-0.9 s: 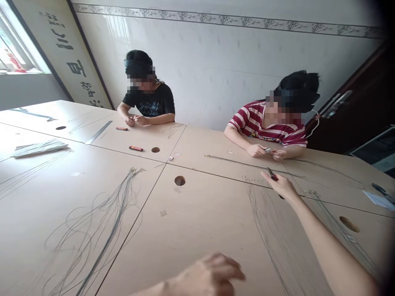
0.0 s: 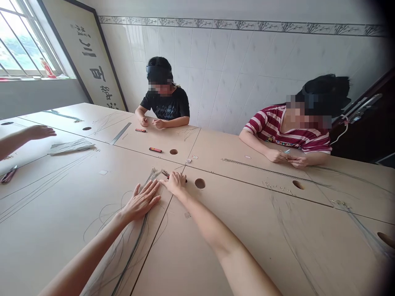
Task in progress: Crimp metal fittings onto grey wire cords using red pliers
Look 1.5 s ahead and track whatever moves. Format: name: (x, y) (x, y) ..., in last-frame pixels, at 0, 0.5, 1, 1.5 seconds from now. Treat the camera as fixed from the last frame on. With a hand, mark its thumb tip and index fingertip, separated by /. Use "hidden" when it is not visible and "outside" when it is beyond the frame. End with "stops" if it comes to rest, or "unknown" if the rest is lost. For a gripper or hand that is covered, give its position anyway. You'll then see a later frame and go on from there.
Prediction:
red-handled pliers: (169, 176) (183, 179) (167, 176) (169, 171)
left hand: (158, 197)/(160, 183) (159, 197)/(161, 183) (155, 177)/(158, 177) (159, 177)/(160, 180)
right hand: (162, 180)/(170, 178) (174, 186)/(183, 181) (163, 179)/(168, 178) (165, 174)/(169, 173)

